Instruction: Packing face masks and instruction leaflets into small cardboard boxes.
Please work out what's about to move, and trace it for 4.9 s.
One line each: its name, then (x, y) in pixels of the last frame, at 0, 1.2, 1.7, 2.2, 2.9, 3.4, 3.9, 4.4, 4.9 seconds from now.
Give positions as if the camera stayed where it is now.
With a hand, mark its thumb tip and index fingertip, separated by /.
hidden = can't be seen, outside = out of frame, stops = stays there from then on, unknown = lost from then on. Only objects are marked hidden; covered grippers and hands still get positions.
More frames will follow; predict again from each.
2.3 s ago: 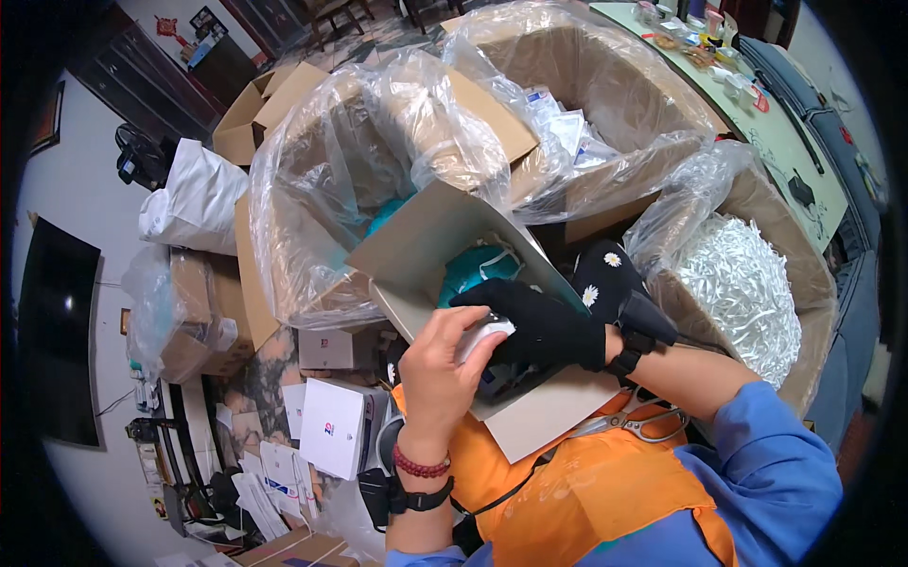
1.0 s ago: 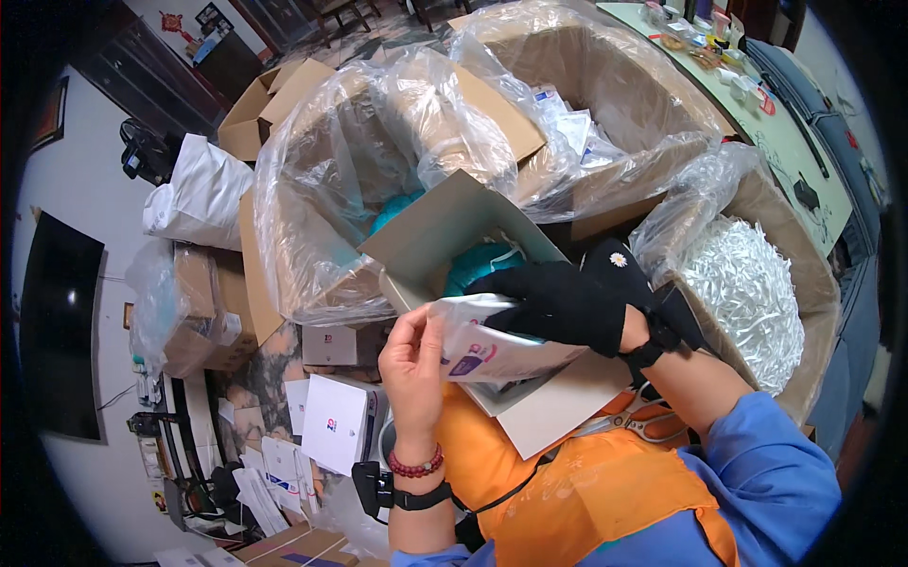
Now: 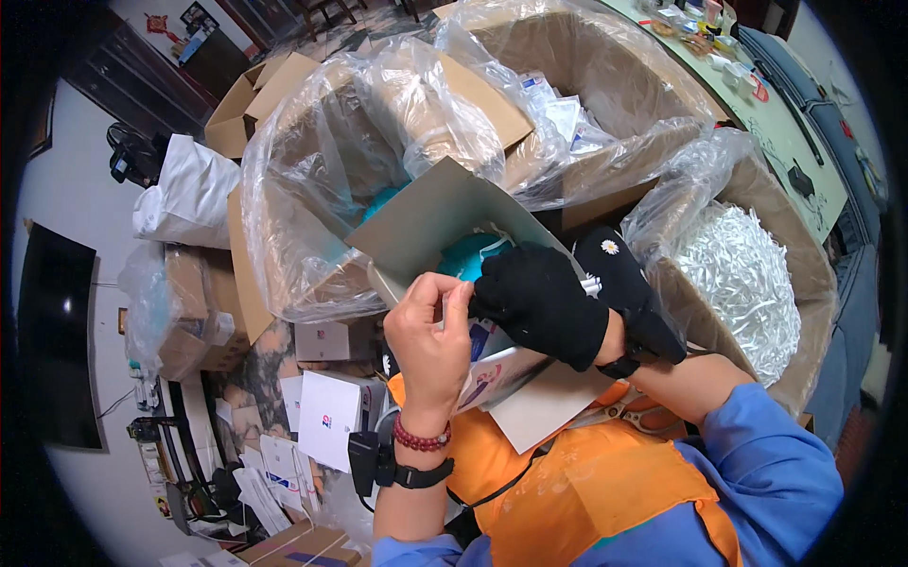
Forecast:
stack of white mask packets: (499, 357) (499, 327) (499, 337) (511, 313) (514, 293) (520, 297) (493, 268) (499, 254) (516, 254)
left hand: (463, 286)/(458, 295) (489, 345)/(491, 339) (481, 296)/(477, 301) (462, 262)/(456, 270) (520, 323)/(490, 284) (526, 322)/(498, 297) (475, 288)/(451, 268) (427, 291)/(447, 269) (467, 301)/(475, 272)
right hand: (482, 310)/(482, 305) (522, 285)/(499, 277) (506, 337)/(503, 328) (535, 370)/(531, 359) (520, 299)/(512, 282) (524, 316)/(524, 300) (530, 226)/(527, 120) (560, 228)/(559, 218) (576, 215)/(573, 210)

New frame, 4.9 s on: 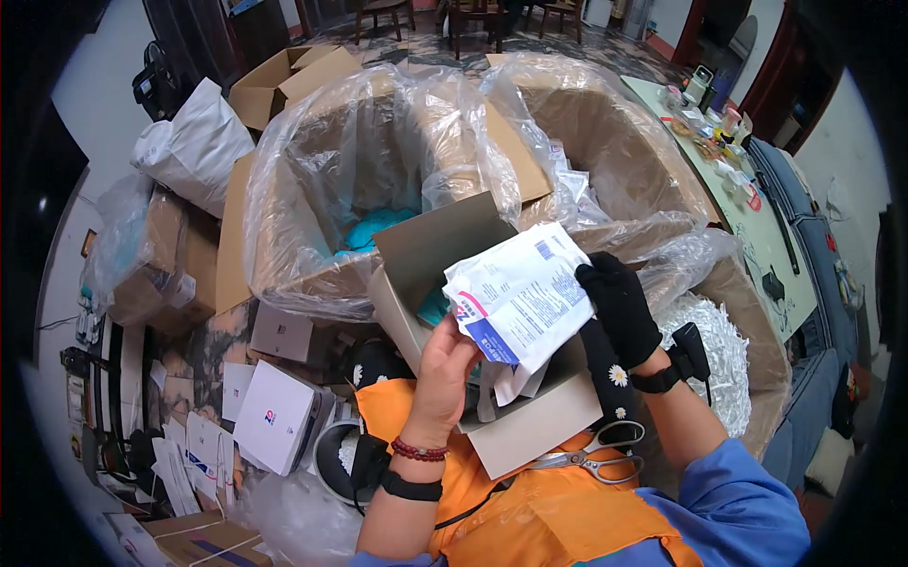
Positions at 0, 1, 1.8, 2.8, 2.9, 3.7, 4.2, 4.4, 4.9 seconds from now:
stack of white mask packets: (519, 295) (494, 311) (545, 263) (507, 296) (508, 298) (496, 335) (509, 324) (545, 285) (570, 278)
teal face mask: hidden hidden (474, 330) (446, 296) (446, 296) (446, 296) (446, 296) hidden hidden
teal face masks: hidden hidden hidden hidden hidden hidden hidden (462, 326) (478, 310)
left hand: (469, 325)/(478, 302) (447, 317)/(480, 293) (440, 325)/(436, 298) (515, 311)/(513, 299) (518, 314)/(515, 303) (485, 338)/(488, 316) (466, 322)/(472, 308) (432, 333)/(426, 295) (499, 328)/(489, 313)
right hand: (579, 273)/(575, 269) (546, 313)/(556, 289) (640, 248)/(631, 243) (594, 281)/(582, 279) (593, 282)/(581, 280) (579, 304)/(575, 301) (599, 300)/(598, 295) (644, 273)/(636, 266) (607, 294)/(602, 273)

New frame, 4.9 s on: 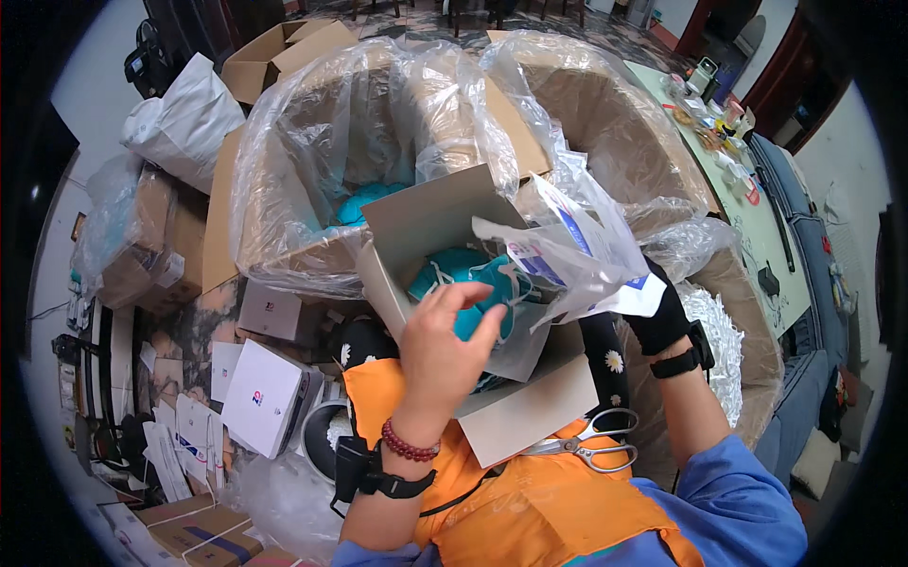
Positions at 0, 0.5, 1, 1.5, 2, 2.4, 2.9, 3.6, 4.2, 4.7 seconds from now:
stack of white mask packets: (582, 258) (611, 236) (659, 157) (585, 179) stops
white mask packet: (519, 344) (519, 344) (519, 344) (532, 326) (508, 289) (500, 281) (521, 301) (543, 295) (535, 360) (506, 370)
left hand: (493, 309)/(483, 293) (560, 315)/(563, 273) (552, 372)/(522, 327) (526, 371)/(504, 315) (477, 318)/(475, 292) (438, 284)/(439, 280) (437, 291)/(449, 301) (461, 318)/(459, 317) (499, 326)/(495, 334) (465, 294)/(454, 293)
right hand: (604, 278)/(599, 256) (582, 289)/(577, 263) (629, 244)/(636, 225) (648, 206)/(643, 193) (604, 244)/(586, 234) (542, 304)/(533, 270) (556, 276)/(546, 284) (582, 278)/(575, 251) (514, 355)/(524, 347) (518, 356)/(546, 347)

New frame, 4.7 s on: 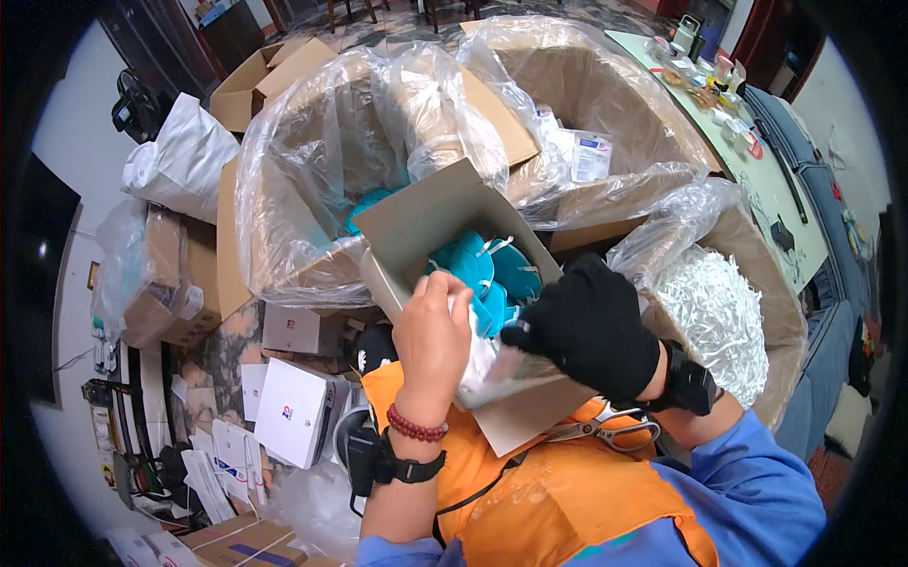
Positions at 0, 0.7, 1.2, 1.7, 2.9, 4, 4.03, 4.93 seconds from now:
white mask packet: (497, 361) (521, 317) (522, 305) (528, 305) (617, 133) (568, 163) stops
teal face mask: hidden hidden (543, 309) (547, 296) (466, 272) stops
left hand: (462, 288)/(452, 289) (530, 336)/(519, 323) (503, 326)/(495, 301) (507, 323)/(508, 304) (481, 331)/(478, 317) (475, 329)/(480, 299) (475, 327)/(479, 299) (487, 352)/(485, 328)
right hand: (516, 345)/(544, 333) (535, 302)/(529, 298) (567, 254)/(579, 197) (561, 259)/(557, 242) (644, 166)/(642, 151) (554, 300)/(540, 292) (556, 302)/(543, 294) (513, 331)/(510, 302)

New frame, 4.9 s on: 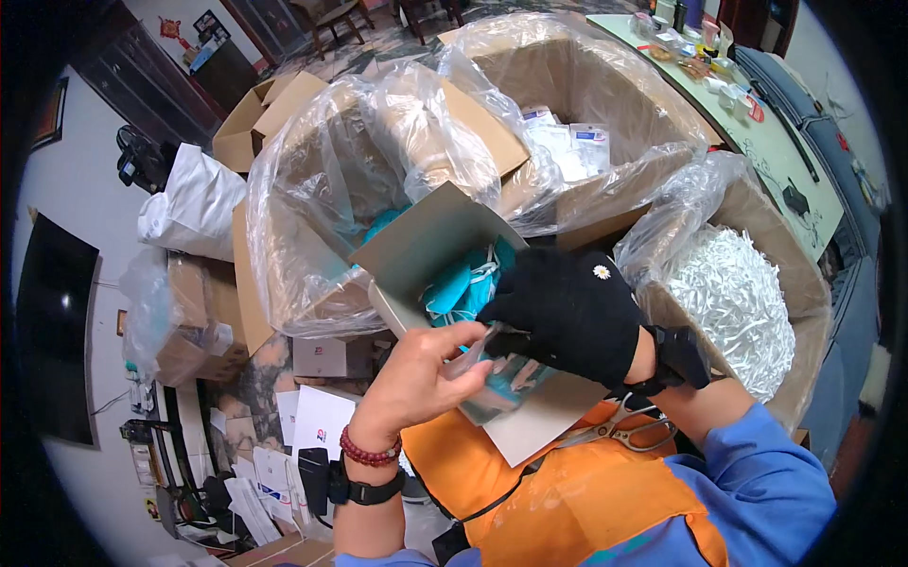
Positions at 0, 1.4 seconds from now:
clear and white mask packet: (497, 371) (492, 350)
left hand: (487, 368)/(485, 344) (447, 291)/(436, 290)
right hand: (510, 345)/(504, 318) (538, 324)/(545, 310)

